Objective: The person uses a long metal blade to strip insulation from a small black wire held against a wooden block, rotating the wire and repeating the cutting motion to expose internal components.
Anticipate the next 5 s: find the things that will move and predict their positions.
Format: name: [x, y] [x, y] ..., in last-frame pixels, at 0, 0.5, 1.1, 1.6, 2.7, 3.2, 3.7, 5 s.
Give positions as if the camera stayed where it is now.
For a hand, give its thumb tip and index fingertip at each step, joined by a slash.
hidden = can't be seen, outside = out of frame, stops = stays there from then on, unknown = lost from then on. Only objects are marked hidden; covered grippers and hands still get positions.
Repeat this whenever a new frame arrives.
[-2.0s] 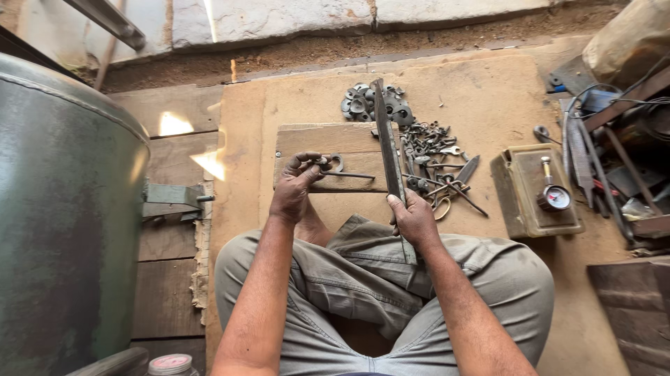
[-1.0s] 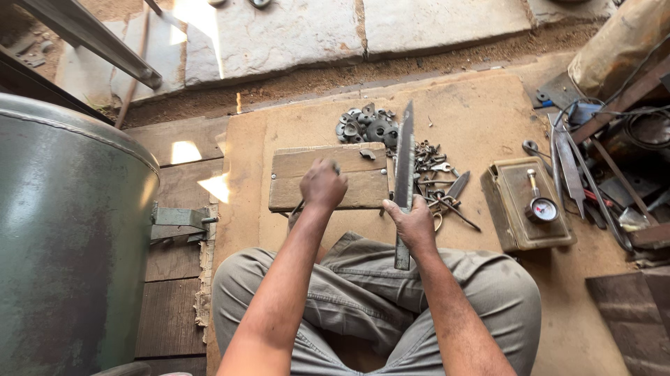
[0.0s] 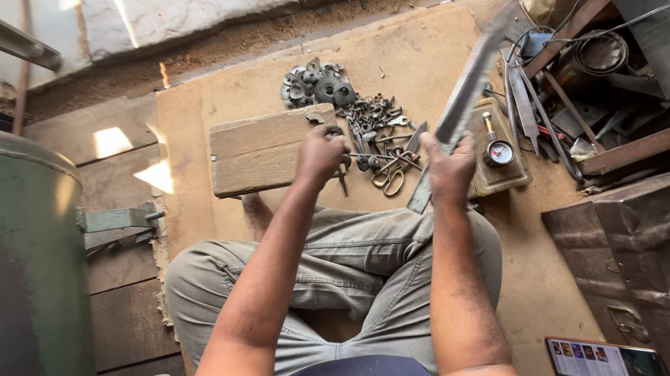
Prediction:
long flat metal blade: [461, 104] [464, 104] [462, 106] [433, 116] [378, 125] [354, 141] [337, 144] [332, 138]
thin dark rod with small head: [340, 169] hidden hidden [355, 146] stops
thin dark rod with disc head: hidden hidden hidden [281, 150] [286, 152] [293, 167] [299, 154] [299, 145]
left hand: [340, 141]/[340, 130] [370, 116]/[372, 115] [372, 145]/[367, 144] [281, 125]/[286, 133] [286, 148]/[285, 147] [289, 147]/[291, 157] [289, 151]/[289, 159] [303, 140]/[303, 125]
right hand: [425, 137]/[442, 138] [435, 125]/[447, 123] [434, 127]/[443, 124] [415, 133]/[420, 132] [378, 154]/[375, 147] [362, 179]/[358, 160] [349, 177]/[346, 162] [347, 186]/[352, 148]

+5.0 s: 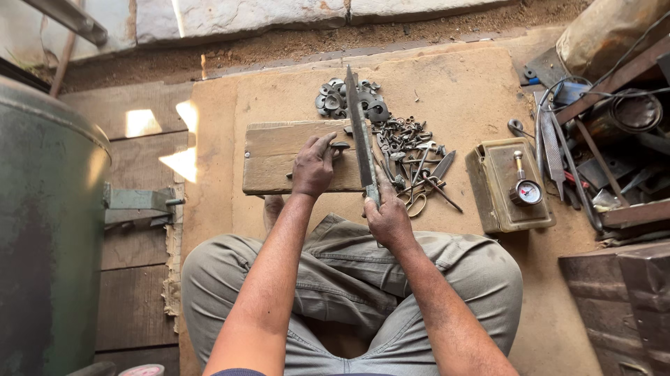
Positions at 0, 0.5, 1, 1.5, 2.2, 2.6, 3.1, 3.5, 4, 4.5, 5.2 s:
long flat metal blade: [362, 151] [354, 125] [356, 136] [356, 138] [356, 140] [363, 177] [363, 166] [355, 130] [360, 148] [364, 175] [355, 128]
left hand: [332, 149]/[334, 134] [340, 144]/[339, 144] [340, 144]/[340, 138] [340, 146]/[342, 141] [346, 143]/[342, 145] [346, 140]/[345, 145] [344, 138]/[343, 139] stops
right hand: [370, 199]/[379, 164] [360, 173]/[375, 141] [361, 177]/[372, 164] [360, 177]/[368, 171] [361, 175]/[373, 165] [368, 226]/[381, 222] [368, 203]/[378, 203] [354, 157]/[357, 162] [359, 178]/[362, 180] [361, 210]/[366, 212] [352, 154]/[356, 156]

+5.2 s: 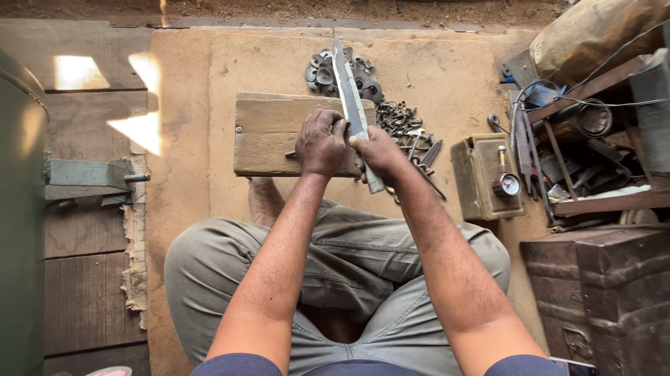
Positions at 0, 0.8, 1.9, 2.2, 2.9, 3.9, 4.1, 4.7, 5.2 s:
long flat metal blade: [355, 113] [362, 164] [365, 173] [359, 181] [334, 176] [329, 167] [338, 168] [347, 163] [338, 144]
thin dark rod with disc head: [331, 137] [331, 138] [332, 137] [327, 147] [304, 162] [302, 157] [310, 150] [327, 141] [326, 140]
left hand: [343, 122]/[340, 122] [342, 122]/[338, 125] [344, 135]/[337, 133] [330, 152]/[326, 161] [302, 161]/[304, 189] [301, 161]/[296, 173] [305, 152]/[296, 143] [314, 138]/[318, 141] [317, 136]/[317, 142]
right hand: [351, 139]/[352, 142] [356, 198]/[360, 200] [363, 198]/[363, 205] [362, 203]/[358, 210] [340, 201]/[350, 208] [334, 196]/[343, 203] [341, 195]/[347, 201] [355, 189]/[364, 188] [349, 166]/[352, 168]

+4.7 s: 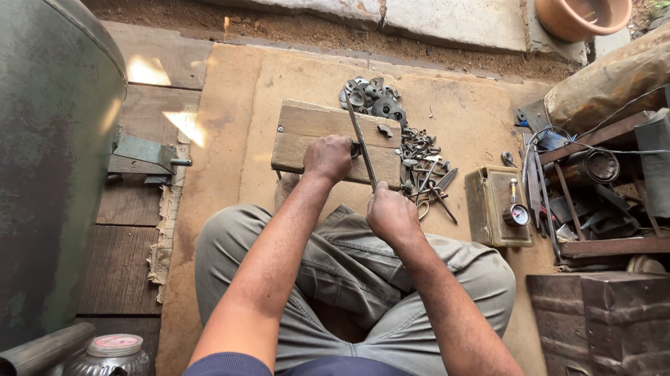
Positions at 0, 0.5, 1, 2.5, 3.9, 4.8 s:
long flat metal blade: [371, 172] [364, 155] [355, 133] [368, 148] [367, 164] [366, 163]
right hand: [375, 197]/[383, 197] [372, 175]/[374, 178] [347, 164]/[367, 155] [367, 170]/[372, 179] [358, 186]/[358, 191] [355, 179]/[352, 186]

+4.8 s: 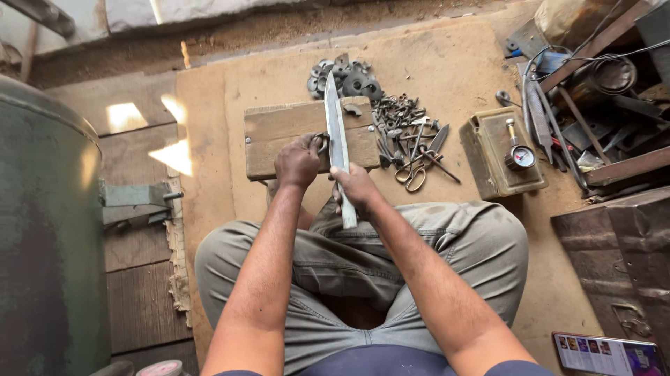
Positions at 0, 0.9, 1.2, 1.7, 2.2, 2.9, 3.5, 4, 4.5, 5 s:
long flat metal blade: [338, 149] [335, 154] [331, 156] [326, 163] [328, 166] [328, 168] [334, 177] [329, 166] [316, 156] [328, 153]
thin dark rod with disc head: [320, 144] [320, 147] [317, 154] [322, 179] [321, 169] [320, 178] [322, 178] [327, 174] [322, 169] [328, 162]
left hand: [317, 137]/[314, 135] [318, 142]/[318, 135] [316, 150]/[315, 143] [308, 168]/[313, 158] [310, 171]/[310, 167] [314, 167]/[313, 165] [310, 162]/[305, 163] [310, 163]/[305, 162] [306, 164]/[304, 162] [315, 159]/[317, 151]
right hand: [332, 168]/[332, 175] [328, 173]/[327, 180] [329, 182]/[337, 183] [336, 195]/[344, 195] [335, 194]/[344, 195] [338, 191]/[347, 197] [349, 202]/[356, 201] [353, 189]/[358, 194] [331, 172]/[338, 173] [339, 179]/[346, 179]

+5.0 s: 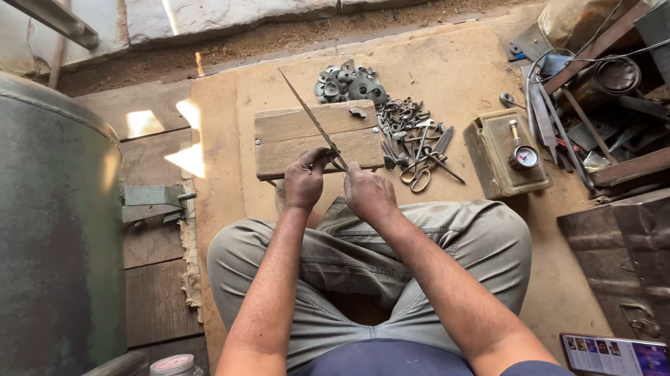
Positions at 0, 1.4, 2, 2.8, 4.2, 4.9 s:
long flat metal blade: [335, 151] [359, 182] [358, 173] [351, 164] [350, 170] [341, 160]
thin dark rod with disc head: [335, 161] [336, 173] [340, 175] [336, 174] [334, 171] [329, 167]
right hand: [346, 177]/[353, 177] [368, 204]/[379, 208] [370, 194]/[374, 186] [354, 177]/[363, 181] [349, 180]/[355, 184] [337, 169]/[345, 171]

